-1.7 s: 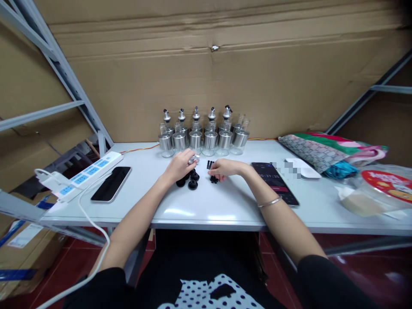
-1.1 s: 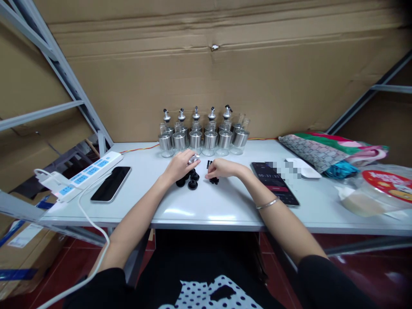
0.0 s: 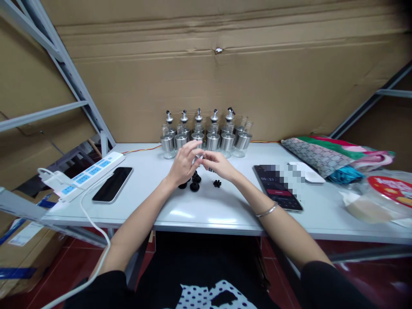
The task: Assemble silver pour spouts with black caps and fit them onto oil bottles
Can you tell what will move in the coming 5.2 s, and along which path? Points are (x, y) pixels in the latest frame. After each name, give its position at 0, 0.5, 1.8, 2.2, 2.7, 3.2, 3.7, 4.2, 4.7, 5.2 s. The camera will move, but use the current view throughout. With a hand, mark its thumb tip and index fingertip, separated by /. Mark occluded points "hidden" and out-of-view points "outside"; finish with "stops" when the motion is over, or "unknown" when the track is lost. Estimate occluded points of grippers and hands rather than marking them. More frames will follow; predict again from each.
silver pour spout: (198, 155) (200, 160) (191, 152) (183, 145) (177, 156) (176, 159) hidden hidden hidden hidden
black ribbed spout stopper: hidden (207, 159) (199, 151) (210, 145) (205, 150) (201, 173) stops
glass oil bottle with steel sleeve: (229, 132) (229, 132) (229, 132) (229, 132) (229, 132) (229, 132) (229, 132) (227, 131) (242, 92) (196, 150)
silver pour spout: (230, 115) (230, 115) (230, 115) (230, 115) (230, 115) (230, 115) (230, 115) (229, 114) (268, 59) (201, 117)
black ribbed spout stopper: (229, 120) (229, 120) (229, 120) (229, 120) (229, 120) (229, 120) (229, 120) (243, 98) (262, 67) hidden
small black spout lever cap: (234, 112) (234, 112) (234, 112) (234, 112) (234, 112) (234, 112) (234, 112) (254, 85) (283, 45) hidden
left hand: (200, 159)/(203, 151) (205, 167)/(207, 153) (197, 154)/(198, 148) (185, 150)/(184, 145) (170, 165)/(179, 152) (175, 166)/(177, 155) (175, 162)/(175, 157) (177, 156)/(179, 155) (190, 147)/(183, 136) (211, 167)/(200, 153)
right hand: (200, 161)/(204, 164) (200, 151)/(209, 161) (199, 156)/(197, 152) (210, 151)/(205, 145) (206, 154)/(201, 148) (206, 173)/(199, 170) (206, 159)/(202, 158) (228, 113)/(229, 114) (266, 47)/(250, 51) (193, 118)/(193, 104)

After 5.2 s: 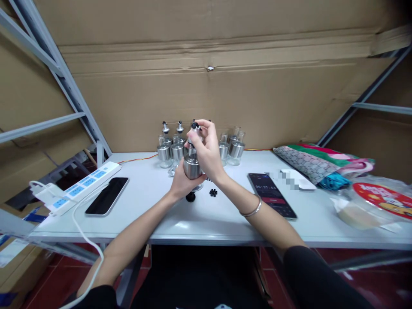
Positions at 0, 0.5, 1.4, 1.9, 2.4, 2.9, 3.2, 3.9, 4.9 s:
glass oil bottle with steel sleeve: (192, 161) (190, 163) (197, 169) (202, 169) (232, 155) (222, 149) (222, 145) stops
silver pour spout: (195, 131) (196, 138) (202, 131) (205, 129) (243, 126) (230, 127) (226, 125) (198, 165) (193, 173)
black ribbed spout stopper: hidden hidden hidden (205, 136) (215, 133) (221, 131) (224, 130) hidden hidden
left hand: (207, 177)/(196, 163) (202, 176)/(190, 158) (209, 183)/(202, 167) (208, 180)/(202, 164) (204, 182)/(207, 168) (203, 181)/(205, 166) (202, 180)/(205, 165) (197, 175)/(198, 167) (197, 174)/(193, 173)
right hand: (188, 132)/(188, 118) (176, 152)/(180, 127) (202, 128)/(194, 123) (215, 113)/(200, 123) (244, 117)/(239, 119) (223, 122)/(224, 120) (221, 123)/(227, 117) (192, 168)/(199, 161) (191, 173)/(198, 168)

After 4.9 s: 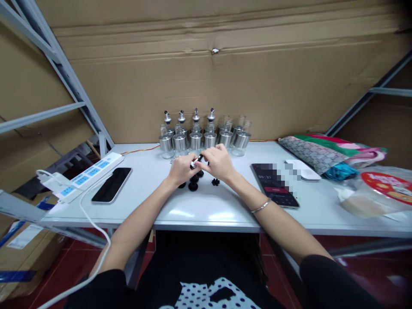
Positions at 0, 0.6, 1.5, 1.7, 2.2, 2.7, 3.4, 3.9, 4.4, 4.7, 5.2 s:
small black spout lever cap: (201, 157) (217, 147) (224, 154) (225, 159) (227, 167) (226, 170) stops
right hand: (194, 162)/(201, 158) (213, 148)/(217, 154) (222, 158)/(224, 156) (226, 164)/(226, 161) (232, 172)/(227, 169) (231, 169)/(223, 165) (226, 169)/(221, 166) (226, 167)/(220, 162) (228, 167)/(220, 162) (227, 167)/(219, 161) (205, 155)/(203, 157)

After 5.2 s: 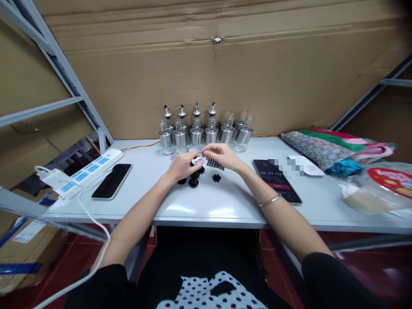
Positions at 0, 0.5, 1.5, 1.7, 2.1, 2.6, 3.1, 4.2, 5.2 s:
tiny black spout plug: hidden hidden hidden hidden hidden hidden hidden (202, 175) (215, 172)
right hand: (206, 151)/(204, 153) (202, 157)/(201, 158) (203, 161)/(205, 160) (203, 161)/(206, 160) (202, 157)/(202, 158) (202, 153)/(199, 156) (202, 149)/(205, 160) (206, 173)/(203, 175) (217, 171)/(216, 173)

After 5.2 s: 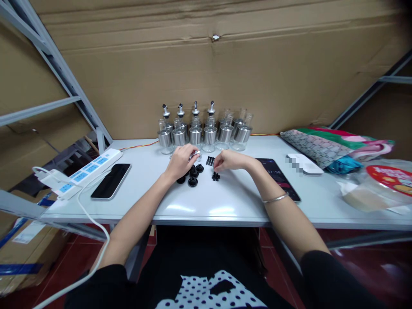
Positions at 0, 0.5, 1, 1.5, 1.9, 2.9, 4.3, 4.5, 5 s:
left hand: (198, 155)/(198, 154) (199, 155)/(197, 154) (198, 154)/(196, 153) (197, 148)/(195, 153) (198, 150)/(198, 156) (197, 150)/(195, 152) (194, 144)/(189, 148) (196, 148)/(194, 148) (200, 157)/(199, 144)
right hand: (216, 170)/(216, 172) (210, 168)/(214, 175) (204, 159)/(205, 161) (204, 151)/(205, 152) (204, 144)/(209, 156) (200, 146)/(201, 153) (201, 143)/(200, 145) (199, 146)/(202, 149) (198, 148)/(201, 151)

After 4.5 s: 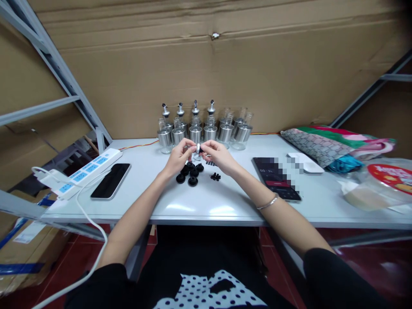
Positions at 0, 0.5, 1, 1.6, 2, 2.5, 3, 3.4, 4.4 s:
left hand: (196, 147)/(194, 147) (201, 156)/(200, 143) (201, 154)/(200, 145) (198, 154)/(198, 146) (197, 155)/(197, 147) (200, 155)/(198, 146) (203, 159)/(202, 149) (199, 155)/(199, 146) (194, 152)/(195, 151)
right hand: (199, 145)/(202, 148) (199, 147)/(201, 150) (200, 151)/(202, 150) (198, 154)/(199, 152) (198, 155)/(197, 157) (203, 149)/(205, 147) (201, 148)/(203, 154) (199, 149)/(200, 150) (197, 156)/(195, 155)

